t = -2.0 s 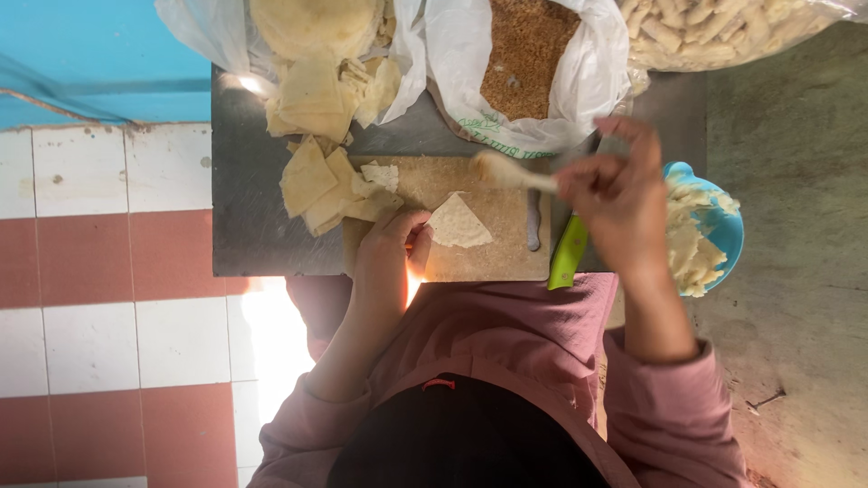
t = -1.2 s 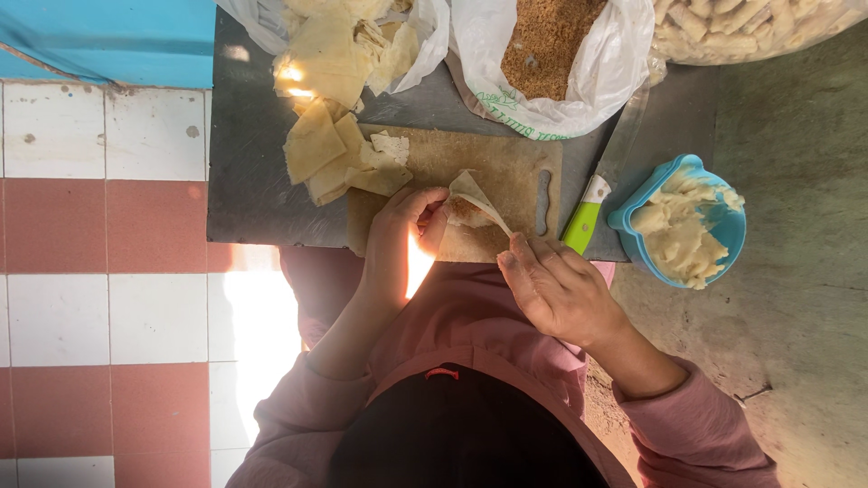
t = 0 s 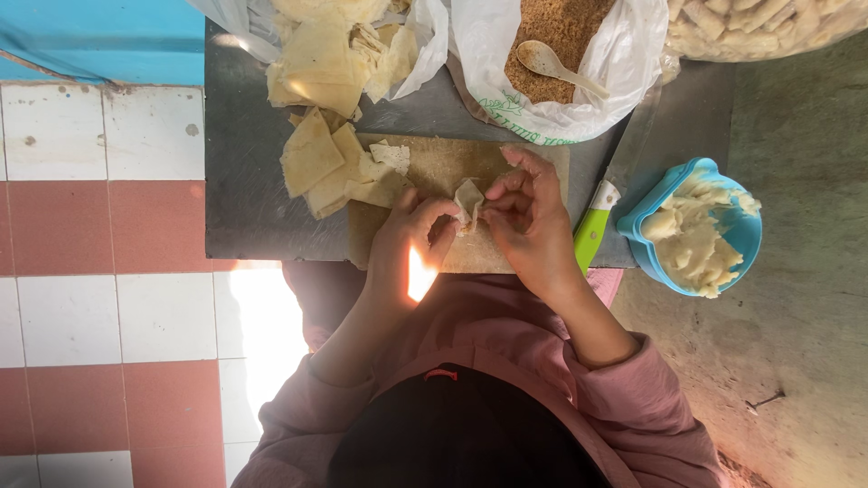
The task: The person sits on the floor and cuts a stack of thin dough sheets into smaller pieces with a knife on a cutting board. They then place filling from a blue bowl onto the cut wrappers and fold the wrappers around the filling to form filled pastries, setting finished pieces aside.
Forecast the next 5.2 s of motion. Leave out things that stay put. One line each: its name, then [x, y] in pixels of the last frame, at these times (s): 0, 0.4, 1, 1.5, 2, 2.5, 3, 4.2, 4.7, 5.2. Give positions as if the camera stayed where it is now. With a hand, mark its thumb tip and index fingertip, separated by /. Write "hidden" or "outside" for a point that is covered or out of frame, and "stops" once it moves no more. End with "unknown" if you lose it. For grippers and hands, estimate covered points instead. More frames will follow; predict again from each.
triangular dough wrapper: [468, 205] [468, 209] [464, 204] [469, 202] [462, 202] [466, 201] [461, 198] [459, 184] hidden hidden
left hand: [455, 225]/[454, 211] [456, 225]/[461, 206] [447, 244]/[452, 225] [462, 218]/[457, 211] [452, 227]/[449, 212] [451, 208]/[456, 198] [443, 219]/[450, 202] [439, 193]/[449, 144] [286, 180]/[246, 131] [309, 174]/[304, 158]
right hand: [489, 219]/[506, 154] [475, 222]/[488, 157] [476, 236]/[479, 192] [476, 225]/[503, 164] [466, 231]/[478, 183] [474, 215]/[484, 164] [464, 220]/[476, 166] [470, 193]/[489, 139] [709, 58]/outside outside

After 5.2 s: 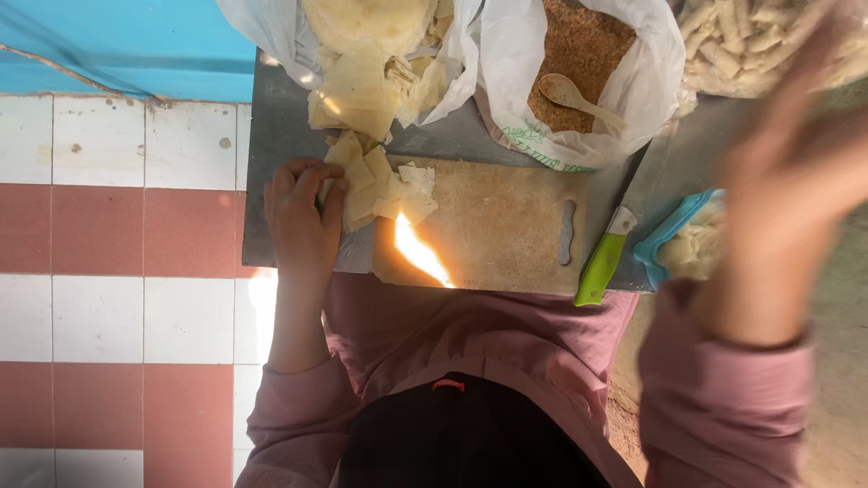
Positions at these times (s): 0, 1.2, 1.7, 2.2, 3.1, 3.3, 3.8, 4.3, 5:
pale plastic spoon: [574, 99] [574, 99] [574, 99] [574, 99] [574, 99] [574, 99] [574, 99] [574, 99] [564, 76]
triangular dough wrapper: hidden [488, 225] [489, 220] [447, 216] [477, 218] [475, 216] [479, 219] [483, 218] [519, 207]
torn dough wrapper piece: hidden hidden [495, 210] [575, 213] [582, 203] stops
small stack of cut dough wrappers: [396, 198] [425, 199] [419, 179] stops
left hand: [337, 189]/[334, 175] [409, 209]/[414, 188] [489, 251]/[483, 220] [403, 210]/[422, 196] [459, 201]/[454, 187] [455, 196]/[447, 186] [457, 213]/[443, 191] [455, 203]/[445, 184] [498, 192]/[491, 188]
right hand: [771, 40]/outside [515, 218]/[552, 165] [504, 235]/[558, 183] [601, 218]/[650, 190] [706, 250]/[696, 234] [710, 251]/[686, 242] [524, 243]/[510, 207] [523, 229]/[503, 186] [601, 88]/[613, 47]

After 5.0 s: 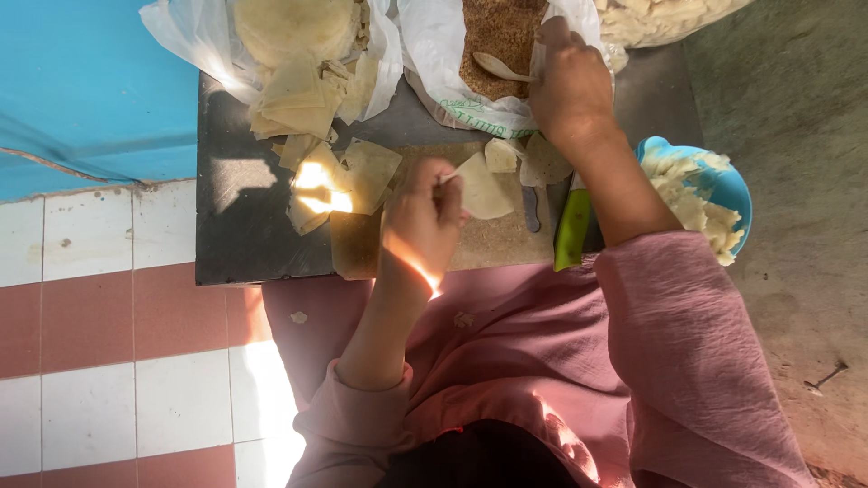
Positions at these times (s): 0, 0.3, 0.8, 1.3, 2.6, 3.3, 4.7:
pale plastic spoon: [505, 69] [517, 61] [509, 28] [515, 57] [509, 164] [473, 216] [513, 58]
triangular dough wrapper: [481, 188] [462, 202] [467, 204] [467, 205] [463, 211] [464, 209] [452, 206]
left hand: [457, 177]/[450, 175] [432, 201]/[423, 197] [441, 205]/[431, 201] [439, 205]/[434, 200] [433, 216]/[428, 204] [436, 216]/[435, 203] [447, 225]/[446, 217]
right hand: [545, 76]/[545, 36] [563, 70]/[556, 20] [540, 35]/[527, 29] [568, 33]/[557, 40] [575, 135]/[607, 96] [523, 268]/[517, 253] [473, 231]/[458, 176]

